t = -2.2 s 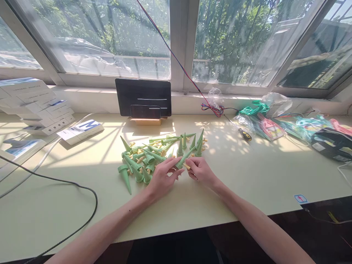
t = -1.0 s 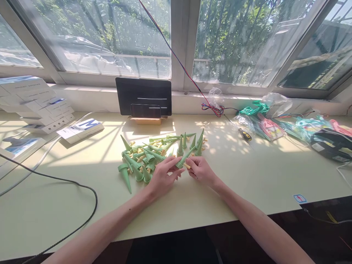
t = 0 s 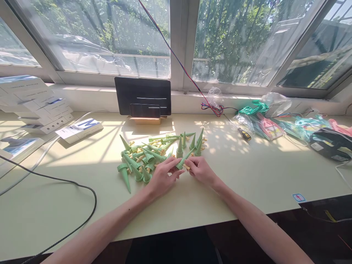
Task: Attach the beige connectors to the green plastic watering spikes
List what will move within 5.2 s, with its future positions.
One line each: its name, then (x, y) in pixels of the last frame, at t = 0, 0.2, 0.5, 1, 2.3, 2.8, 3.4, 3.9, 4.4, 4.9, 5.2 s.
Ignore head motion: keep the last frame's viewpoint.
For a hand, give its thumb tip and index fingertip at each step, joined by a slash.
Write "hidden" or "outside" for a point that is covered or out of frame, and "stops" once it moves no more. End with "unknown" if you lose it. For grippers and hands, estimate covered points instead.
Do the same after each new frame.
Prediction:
green plastic watering spike: (184, 159) (184, 159) (184, 159) (184, 159) (184, 160) (183, 160) (184, 162) (181, 164) stops

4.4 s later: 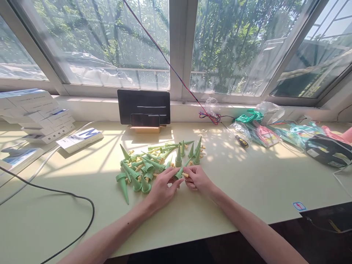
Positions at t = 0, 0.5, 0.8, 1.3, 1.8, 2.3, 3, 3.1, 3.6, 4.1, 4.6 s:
green plastic watering spike: (180, 172) (180, 174) (180, 172) (180, 173) (182, 166) (185, 163) (185, 164) (185, 164) (185, 165) (185, 164) (180, 167)
left hand: (182, 179)/(184, 172) (182, 179)/(185, 173) (182, 179)/(185, 172) (183, 179)/(184, 173) (183, 176)/(185, 167) (184, 181)/(185, 174) (185, 182)/(184, 188) (185, 182)/(185, 187) (185, 183)/(186, 187) (185, 180)/(185, 171) (181, 171)/(182, 172)
right hand: (182, 167)/(190, 177) (181, 169)/(192, 179) (182, 167)/(190, 177) (182, 168)/(192, 179) (186, 161)/(191, 175) (181, 175)/(189, 178) stops

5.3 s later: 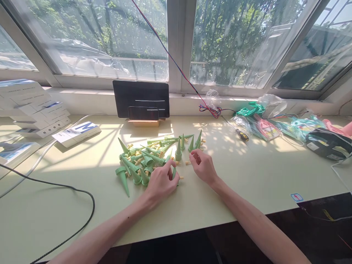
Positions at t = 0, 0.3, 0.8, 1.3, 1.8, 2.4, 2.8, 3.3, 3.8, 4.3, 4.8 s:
small beige connector screw: (187, 163) (187, 163) (187, 163) (186, 162) (180, 164) stops
right hand: (191, 156)/(192, 159) (188, 160)/(187, 158) (188, 164)/(183, 158) (187, 164)/(183, 161) (182, 164)/(181, 161) (180, 165)/(181, 160) (180, 165)/(181, 160) (180, 165)/(182, 160) (178, 166)/(181, 161) (180, 165)/(182, 159) (181, 163)/(183, 158)

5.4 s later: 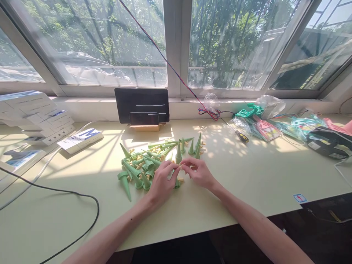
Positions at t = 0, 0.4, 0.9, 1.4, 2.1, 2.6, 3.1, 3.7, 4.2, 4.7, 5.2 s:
green plastic watering spike: (175, 178) (175, 178) (175, 178) (175, 178) (175, 178) (176, 176) (173, 172) (170, 162) (171, 159) stops
beige connector valve: (181, 181) (181, 181) (181, 181) (181, 181) (181, 181) (182, 180) (180, 175) (176, 166) stops
left hand: (179, 168)/(181, 171) (178, 168)/(179, 169) (177, 167)/(178, 170) (179, 168)/(180, 168) (181, 172)/(177, 171) (179, 175)/(181, 171) (176, 171)/(177, 167) (173, 163)/(173, 157) (174, 164)/(169, 152) (174, 164)/(172, 159) (175, 164)/(173, 159)
right hand: (181, 166)/(180, 167) (186, 159)/(184, 162) (186, 159)/(184, 162) (183, 164)/(183, 167) (185, 163)/(185, 166) (185, 163)/(185, 166) (185, 162)/(185, 165) (184, 165)/(183, 165) (182, 167)/(181, 166) stops

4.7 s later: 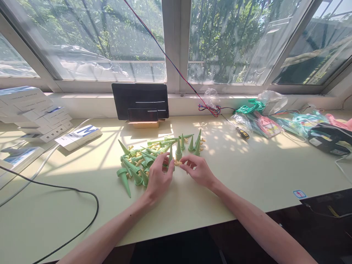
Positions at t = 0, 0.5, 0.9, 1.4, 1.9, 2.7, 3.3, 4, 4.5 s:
right hand: (180, 165)/(180, 164) (180, 163)/(181, 165) (182, 162)/(184, 169) (181, 163)/(181, 167) (179, 168)/(182, 171) (180, 165)/(182, 170) (180, 166)/(180, 167) (179, 167)/(179, 167) (180, 165)/(182, 173)

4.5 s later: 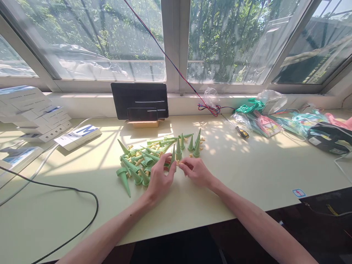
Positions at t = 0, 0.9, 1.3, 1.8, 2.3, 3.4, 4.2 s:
right hand: (179, 165)/(182, 172) (179, 165)/(184, 175) (180, 164)/(186, 175) (179, 166)/(187, 175) (179, 164)/(186, 177) (179, 166)/(184, 176) (179, 166)/(188, 176)

